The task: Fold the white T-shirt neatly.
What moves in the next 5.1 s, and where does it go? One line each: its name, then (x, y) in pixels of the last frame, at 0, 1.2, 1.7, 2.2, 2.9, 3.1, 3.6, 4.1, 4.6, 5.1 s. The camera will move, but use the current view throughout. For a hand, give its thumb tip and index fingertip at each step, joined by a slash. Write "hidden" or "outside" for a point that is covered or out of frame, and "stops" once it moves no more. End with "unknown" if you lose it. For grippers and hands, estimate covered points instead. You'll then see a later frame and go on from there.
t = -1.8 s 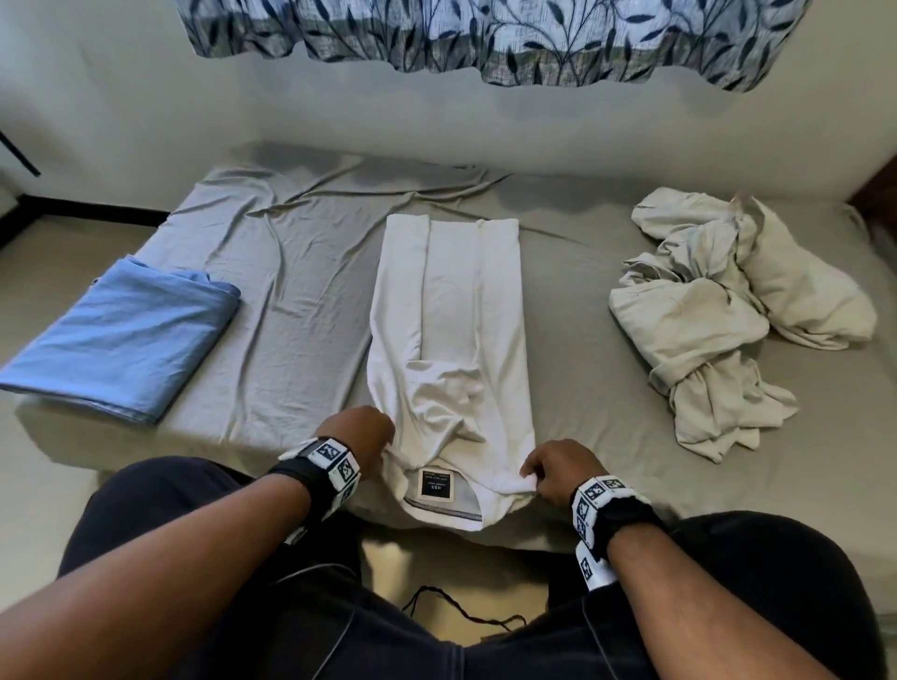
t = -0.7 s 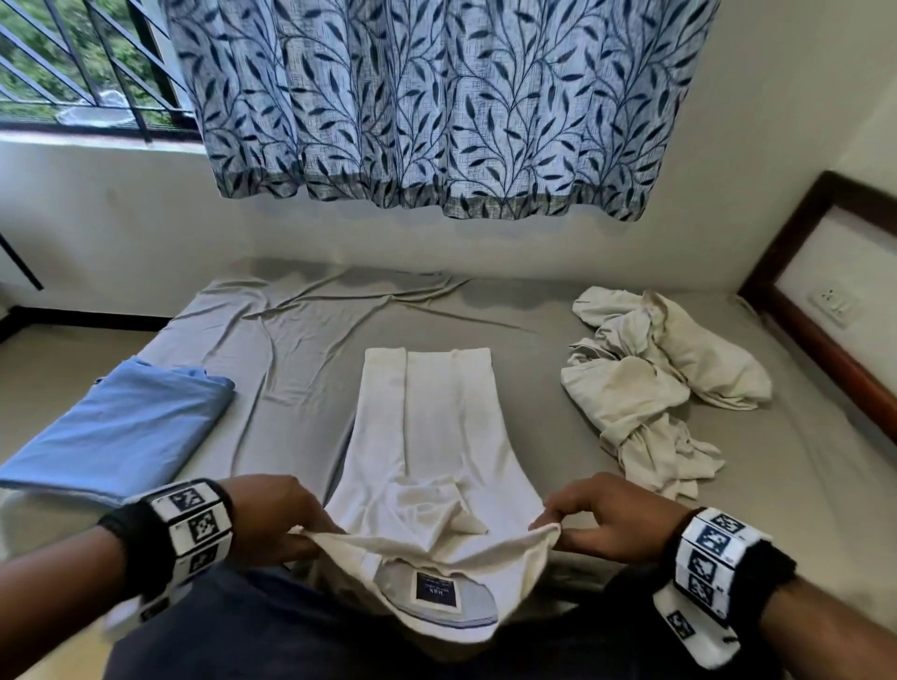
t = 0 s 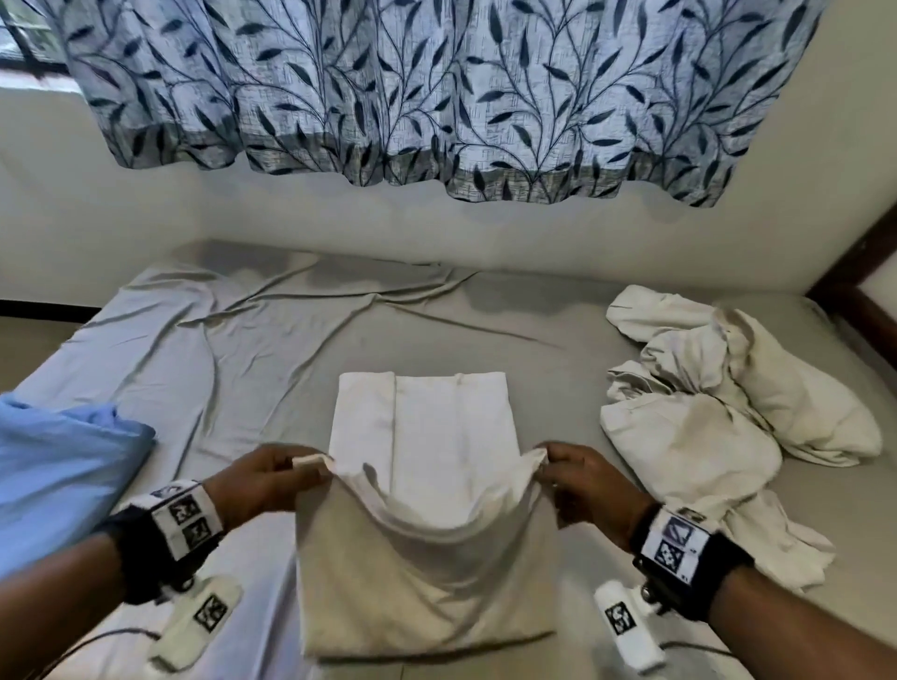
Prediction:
plain white T-shirt: (428, 519) (425, 454) (424, 455) (431, 498) (437, 529) stops
left hand: (332, 476)/(339, 474) (336, 523)/(325, 518) (317, 532)/(299, 557) (314, 598)/(286, 621) (325, 638)/(295, 648) (340, 582)/(310, 610) (347, 556)/(328, 580) (349, 499)/(337, 525) (344, 488)/(334, 500) (348, 470)/(339, 491)
right hand: (531, 478)/(521, 477) (528, 523)/(529, 518) (523, 526)/(537, 547) (545, 586)/(574, 602) (562, 638)/(586, 642) (538, 580)/(572, 593) (531, 537)/(564, 561) (528, 491)/(541, 514) (527, 473)/(535, 488) (527, 453)/(534, 480)

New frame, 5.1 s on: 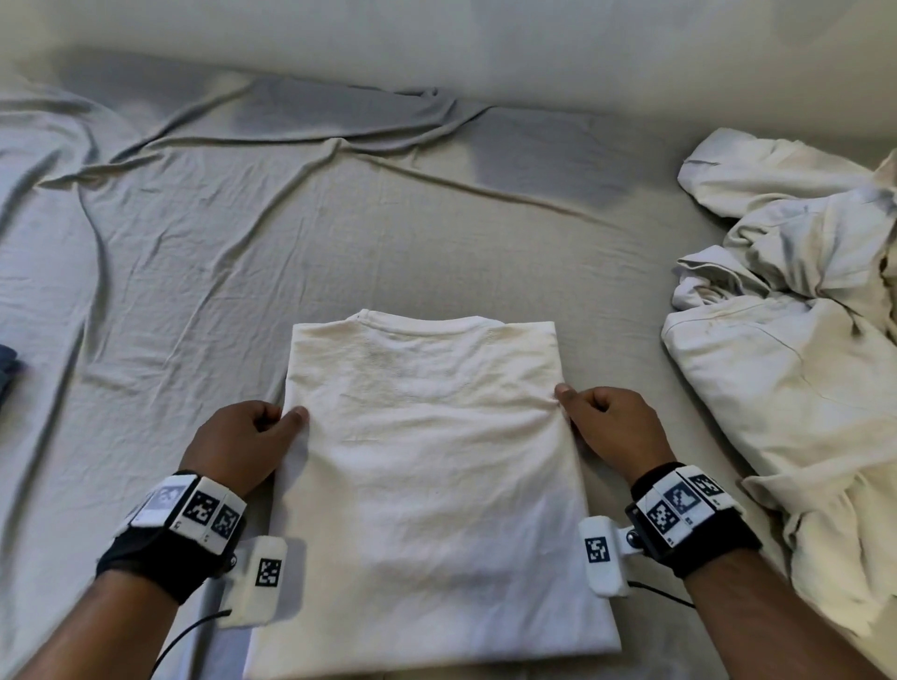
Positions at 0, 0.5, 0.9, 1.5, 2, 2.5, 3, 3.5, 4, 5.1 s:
left hand: (302, 409)/(291, 436) (294, 389)/(288, 357) (312, 402)/(307, 355) (430, 503)/(420, 433) (449, 570)/(446, 488) (416, 519)/(400, 445) (369, 443)/(334, 391) (343, 387)/(310, 345) (410, 601)/(406, 508) (401, 572)/(359, 486)
right hand: (562, 384)/(569, 420) (566, 379)/(569, 389) (560, 386)/(569, 371) (447, 548)/(451, 472) (467, 575)/(474, 491) (485, 514)/(499, 444) (491, 423)/(513, 376) (499, 390)/(522, 351) (457, 576)/(467, 494) (520, 574)/(540, 499)

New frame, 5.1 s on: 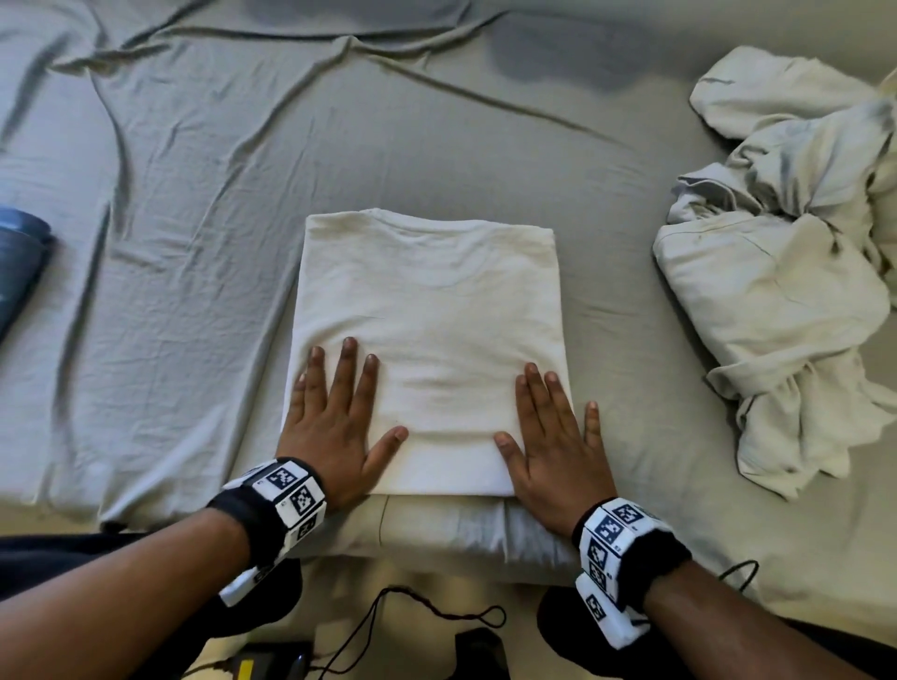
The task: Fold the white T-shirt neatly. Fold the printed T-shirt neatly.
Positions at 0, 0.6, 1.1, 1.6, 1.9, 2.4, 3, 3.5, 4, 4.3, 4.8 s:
plain white T-shirt: (430, 351) (430, 351) (437, 354) (412, 284) (345, 182) outside outside outside outside stops
left hand: (401, 425)/(367, 355) (342, 509)/(286, 391) (301, 478)/(323, 406) (234, 345)/(258, 312) outside unknown
right hand: (504, 433)/(526, 375) (483, 497)/(497, 413) (555, 546)/(529, 461) (620, 340)/(569, 311) (660, 11)/(591, 29) unknown

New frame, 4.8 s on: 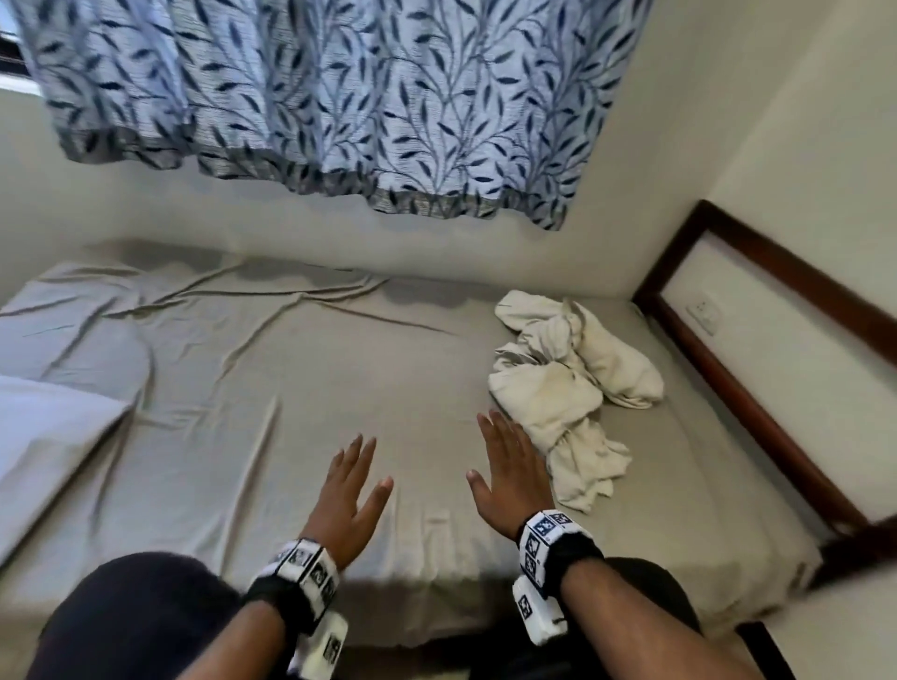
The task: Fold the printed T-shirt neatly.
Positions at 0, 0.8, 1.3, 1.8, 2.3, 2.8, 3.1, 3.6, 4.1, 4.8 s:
printed off-white T-shirt: (554, 414) (545, 392) (547, 405) (550, 404) (649, 349) (620, 306) (527, 286) (372, 379) (362, 402) (346, 440)
left hand: (389, 481)/(374, 441) (419, 456)/(428, 448) (412, 474)/(420, 465) (405, 469)/(417, 461) (400, 476)/(407, 470) (449, 446)/(455, 409) (428, 343)/(425, 337) (7, 31)/(72, 71) outside/(59, 29) outside
right hand: (471, 471)/(483, 413) (532, 424)/(546, 419) (568, 458)/(587, 445) (595, 413)/(602, 426) (718, 323)/(737, 313) (715, 206)/(735, 171) outside (662, 179)/(655, 152) (636, 223)/(620, 209) (612, 351)/(595, 329)

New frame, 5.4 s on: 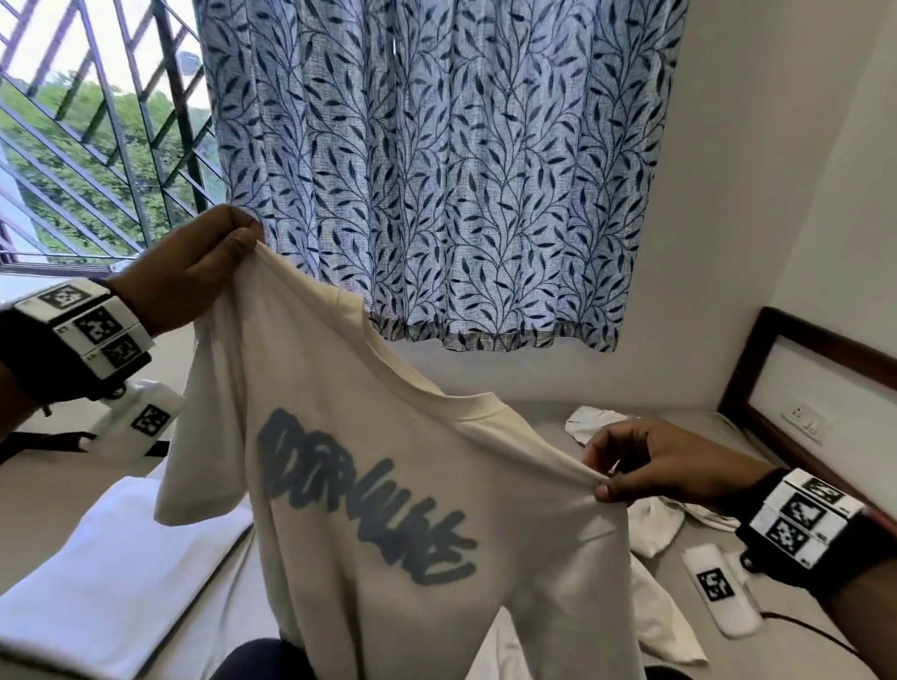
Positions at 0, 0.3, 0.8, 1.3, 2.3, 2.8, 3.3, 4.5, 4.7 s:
printed off-white T-shirt: (392, 519) (398, 494) (393, 504) (457, 450) (451, 314) (421, 483) (418, 546) (420, 555) (420, 555)
left hand: (255, 236)/(262, 253) (250, 217)/(262, 233) (240, 243)/(246, 256) (200, 291)/(165, 285) (296, 227)/(298, 222) (288, 549)/(280, 556) (269, 665)/(280, 660) (420, 612)/(414, 567) (427, 641)/(435, 593)
right hand: (600, 499)/(588, 475) (595, 474)/(590, 458) (600, 438)/(595, 437) (745, 270)/(735, 250) (606, 265)/(606, 260) (579, 556)/(582, 558) (590, 635)/(579, 635) (453, 620)/(456, 579) (435, 636)/(433, 596)

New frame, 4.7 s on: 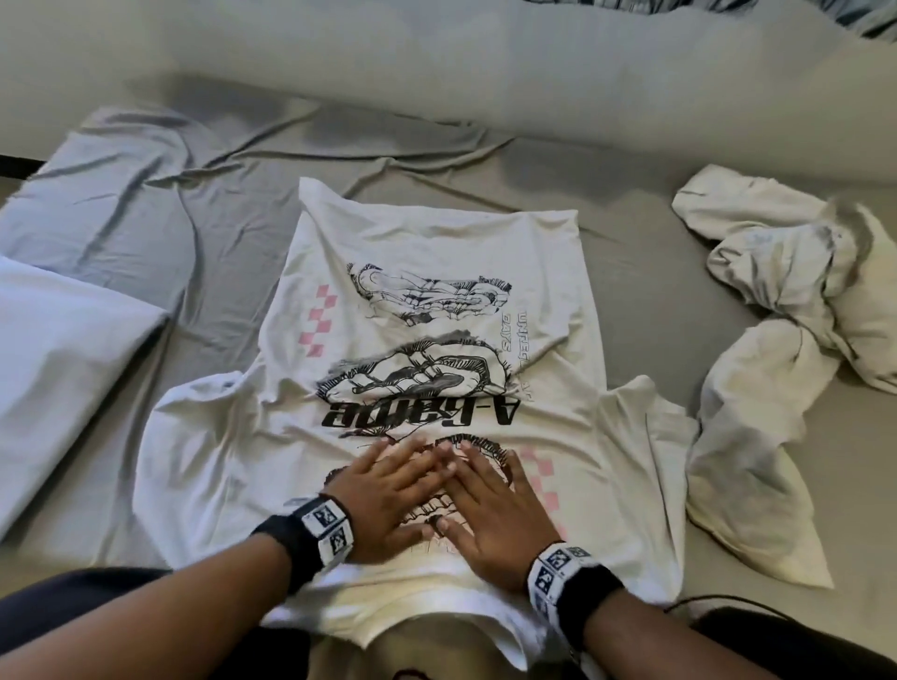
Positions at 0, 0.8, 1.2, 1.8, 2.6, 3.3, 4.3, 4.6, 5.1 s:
crumpled cream garment: (792, 308) (792, 308) (792, 308) (792, 308) (792, 308) (792, 308) (823, 304) (869, 340) (868, 338)
left hand: (432, 526)/(446, 458) (375, 387)/(375, 345) (313, 239)/(317, 211) (322, 203)/(312, 199) (316, 188)/(312, 196) (322, 261)/(291, 234) (462, 482)/(464, 444) (528, 479)/(530, 443) (510, 447)/(514, 423)
right hand: (444, 518)/(444, 458) (508, 402)/(516, 364) (568, 236)/(564, 235) (550, 226)/(553, 225) (582, 204)/(584, 204) (542, 258)/(565, 238) (701, 437)/(691, 416) outside (654, 460)/(680, 465)

